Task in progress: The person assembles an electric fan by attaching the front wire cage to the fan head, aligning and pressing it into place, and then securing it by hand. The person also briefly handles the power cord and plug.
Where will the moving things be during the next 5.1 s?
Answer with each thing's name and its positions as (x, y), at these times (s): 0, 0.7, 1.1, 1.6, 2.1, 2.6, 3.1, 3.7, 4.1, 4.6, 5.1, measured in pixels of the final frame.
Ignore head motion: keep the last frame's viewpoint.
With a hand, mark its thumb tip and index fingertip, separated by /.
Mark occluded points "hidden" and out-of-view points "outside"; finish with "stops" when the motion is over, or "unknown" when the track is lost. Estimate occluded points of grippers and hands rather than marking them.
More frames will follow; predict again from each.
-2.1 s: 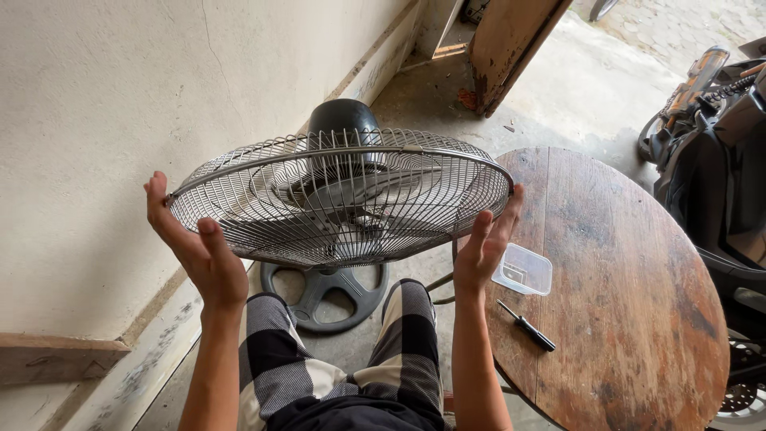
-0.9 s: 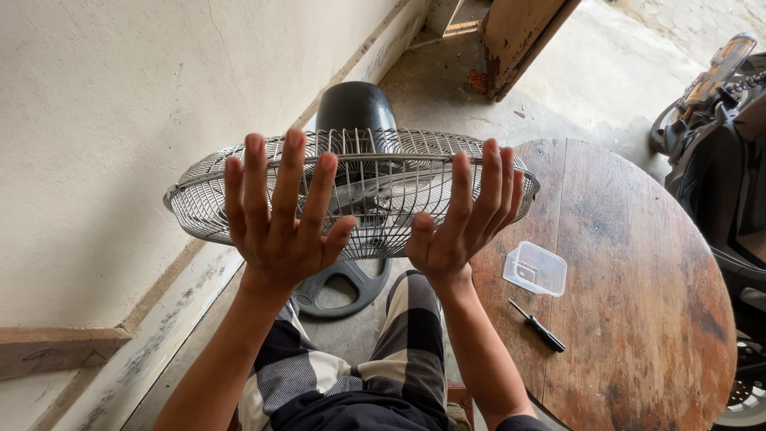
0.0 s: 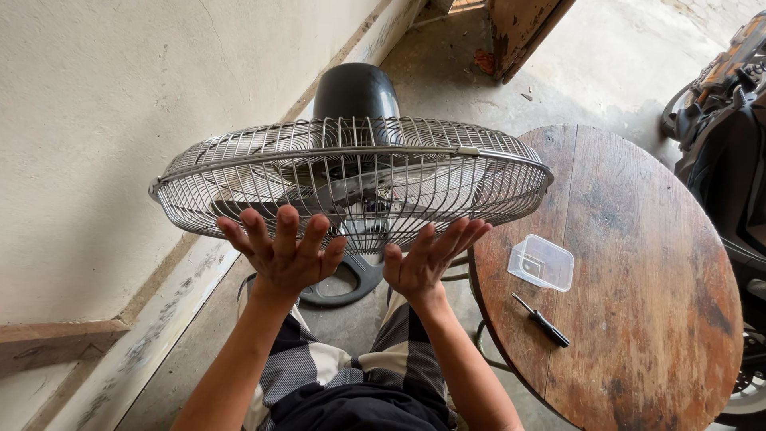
electric fan with wire cage: (353, 182) (352, 183) (349, 185) (347, 182) (359, 189) (377, 185) (375, 186) (369, 190) (369, 192) (372, 180) (365, 181)
left hand: (341, 244)/(320, 218) (343, 259)/(331, 241) (346, 262)/(332, 253) (341, 269)/(330, 254) (434, 204)/(427, 148) (441, 180)/(400, 144) (428, 186)/(389, 144) (401, 182)/(371, 143) (394, 174)/(371, 134) (492, 191)/(448, 156) (463, 207)/(432, 170)
right hand: (394, 249)/(431, 228) (376, 256)/(404, 244) (367, 263)/(390, 252) (369, 287)/(386, 264) (496, 197)/(494, 140) (491, 183)/(476, 144) (510, 208)/(491, 160) (516, 235)/(502, 182) (514, 246)/(504, 192) (516, 200)/(474, 159) (498, 239)/(477, 194)

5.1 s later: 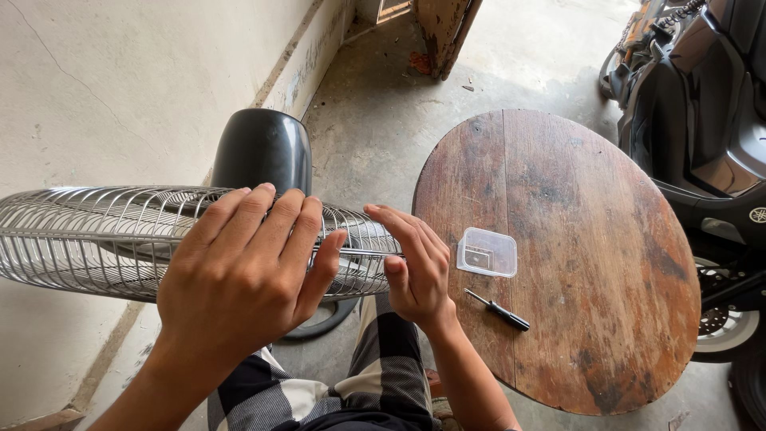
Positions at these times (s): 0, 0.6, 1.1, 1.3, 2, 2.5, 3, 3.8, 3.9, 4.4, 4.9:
electric fan with wire cage: (245, 227) (245, 232) (244, 233) (244, 230) (239, 232) (231, 232) (228, 228) (231, 232) (230, 231) (233, 237) (235, 236)
left hand: (338, 235)/(305, 203) (330, 239)/(301, 213) (324, 247)/(297, 222) (309, 267)/(299, 219) (298, 315)/(285, 282) (303, 329)/(272, 282) (327, 298)/(313, 243) (312, 312)/(301, 300) (312, 315)/(297, 303) (307, 318)/(280, 312) (314, 313)/(286, 307)
right hand: (392, 256)/(376, 211) (403, 269)/(386, 223) (416, 283)/(393, 234) (423, 284)/(394, 237) (417, 290)/(395, 238) (432, 282)/(397, 222) (361, 265)/(362, 214) (388, 279)/(383, 227) (390, 280)/(385, 227) (400, 296)/(396, 242) (373, 305)/(403, 277)

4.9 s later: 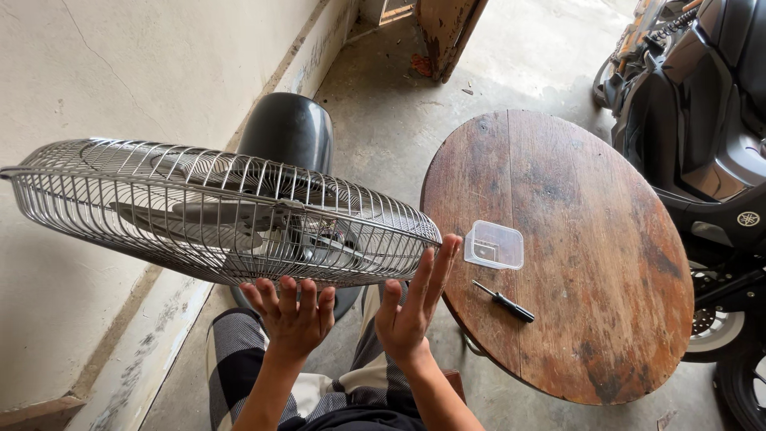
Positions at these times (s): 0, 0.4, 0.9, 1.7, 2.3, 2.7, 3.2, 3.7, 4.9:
electric fan with wire cage: (261, 211) (263, 211) (269, 216) (289, 217) (315, 214) (323, 210) (340, 203) (345, 204) (347, 195)
left hand: (330, 293)/(308, 282) (328, 300)/(313, 279) (208, 282)/(107, 250) (224, 300)/(97, 267) (295, 342)/(209, 300) (325, 353)/(253, 302) (365, 365)/(312, 309) (391, 380)/(347, 318) (299, 259)/(313, 191)
right hand: (396, 279)/(428, 250) (383, 277)/(420, 261) (396, 266)/(433, 246) (411, 248)/(452, 216) (377, 264)/(419, 221) (370, 270)/(409, 225) (360, 282)/(398, 232) (354, 305)/(389, 255) (391, 261)/(429, 192)

